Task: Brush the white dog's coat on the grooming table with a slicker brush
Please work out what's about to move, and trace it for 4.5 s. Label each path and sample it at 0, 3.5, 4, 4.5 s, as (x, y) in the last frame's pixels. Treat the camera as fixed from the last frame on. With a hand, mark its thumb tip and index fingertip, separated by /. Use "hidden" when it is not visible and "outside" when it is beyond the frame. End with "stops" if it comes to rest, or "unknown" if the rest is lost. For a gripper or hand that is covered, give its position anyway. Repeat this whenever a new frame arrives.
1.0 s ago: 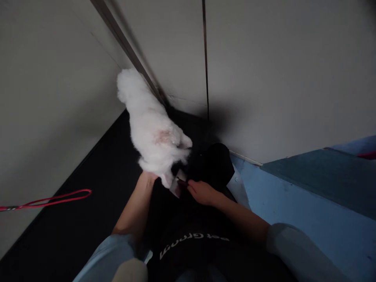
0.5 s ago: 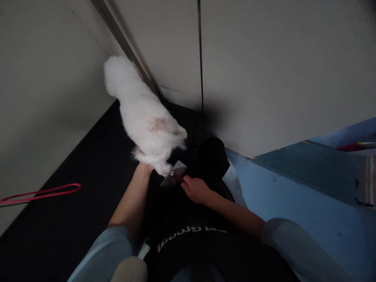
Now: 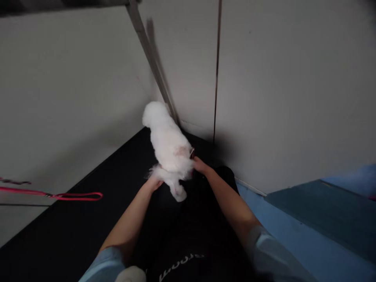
red-handled slicker brush: (192, 154) (179, 236) (180, 230) (166, 195)
right hand: (187, 160)/(187, 162) (183, 232)/(183, 242) (170, 233)/(170, 232) (170, 203)/(169, 201)

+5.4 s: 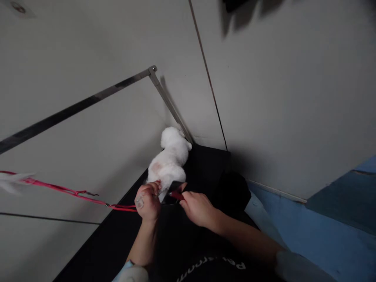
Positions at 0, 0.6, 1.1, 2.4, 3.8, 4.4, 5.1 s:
fluffy white dog: (169, 161) (169, 173) (168, 169) (167, 174) (163, 173) (168, 179) (170, 189)
red-handled slicker brush: (176, 193) (195, 197) (174, 193) (193, 191) (165, 203) (163, 209) (173, 209)
left hand: (148, 185)/(151, 194) (143, 198)/(145, 207) (147, 189)/(150, 199) (145, 201)/(152, 209) (148, 200)/(161, 188) (143, 199)/(158, 193) (144, 216)/(159, 203)
right hand: (183, 197)/(184, 197) (193, 207)/(193, 208) (188, 206)/(187, 207) (194, 199)/(195, 201) (186, 204)/(186, 204) (181, 217)/(180, 218) (182, 223)/(183, 229)

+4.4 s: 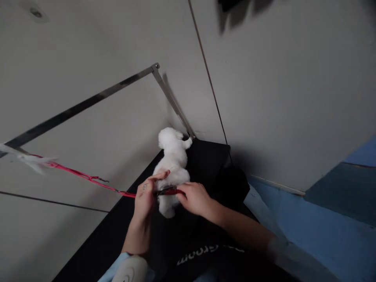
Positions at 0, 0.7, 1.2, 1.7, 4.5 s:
fluffy white dog: (172, 164) (174, 170) (169, 164) (171, 161) (159, 188)
red-handled slicker brush: (168, 191) (177, 189) (167, 187) (184, 186) (169, 203)
left hand: (151, 178)/(164, 176) (153, 189)/(165, 182) (156, 178)/(164, 176) (159, 169)/(162, 174) (173, 210)/(176, 219)
right hand: (184, 198)/(182, 199) (184, 201)/(185, 206) (183, 195)/(183, 198) (190, 186)/(190, 188) (176, 200)/(179, 199)

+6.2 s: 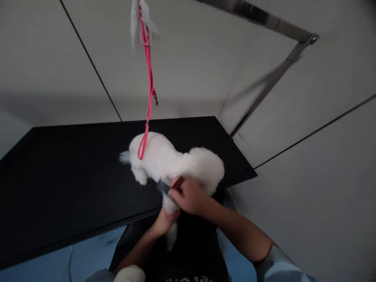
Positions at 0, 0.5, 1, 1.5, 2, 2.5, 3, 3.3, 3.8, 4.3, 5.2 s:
fluffy white dog: hidden (166, 168) (165, 170) (163, 170) (165, 166) (167, 166) (161, 167) (154, 167) (149, 170) (144, 167) (148, 170)
red-handled slicker brush: (168, 187) (178, 176) (177, 186) (172, 189) (163, 215) (171, 193) (168, 196) (158, 208) (146, 218) (135, 208) (132, 240)
right hand: (176, 180)/(176, 179) (177, 184)/(176, 183) (178, 195)/(176, 191) (170, 193)/(172, 193) (164, 197)/(168, 196) (181, 189)/(181, 188) (173, 199)/(173, 196) (170, 198)/(170, 196) (157, 200)/(158, 197) (140, 200)/(143, 195) (135, 210)/(138, 205)

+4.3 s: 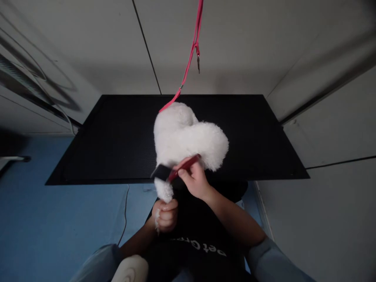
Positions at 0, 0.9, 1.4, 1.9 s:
fluffy white dog: (180, 140) (183, 143) (189, 139) (194, 135)
red-handled slicker brush: (172, 173) (169, 198) (184, 190) (185, 202)
right hand: (177, 168)/(179, 164) (172, 175)/(174, 172) (189, 187)/(191, 188) (180, 194)/(176, 190)

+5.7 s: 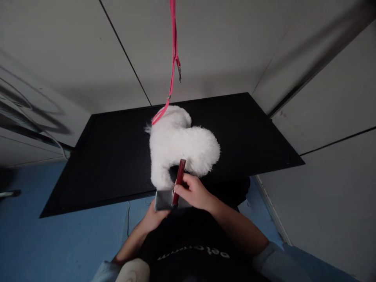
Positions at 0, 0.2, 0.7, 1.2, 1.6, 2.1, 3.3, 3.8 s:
fluffy white dog: (175, 144) (175, 143) (174, 142) (178, 141) (178, 146) (177, 145) (188, 146) (227, 136)
red-handled slicker brush: (175, 196) (176, 178) (187, 168) (193, 173) (171, 182) (177, 199) (202, 212) (226, 217)
left hand: (174, 206)/(167, 206) (172, 206)/(166, 207) (171, 214)/(169, 207) (173, 215)/(172, 207) (172, 214)/(167, 219) (177, 215)/(177, 220) (184, 201)/(187, 186) (214, 144)/(201, 147)
right hand: (179, 178)/(179, 179) (181, 176)/(182, 176) (185, 176)/(185, 171) (193, 180)/(192, 176) (177, 170)/(178, 167) (178, 179)/(178, 177) (189, 201)/(196, 201) (231, 220)/(222, 219)

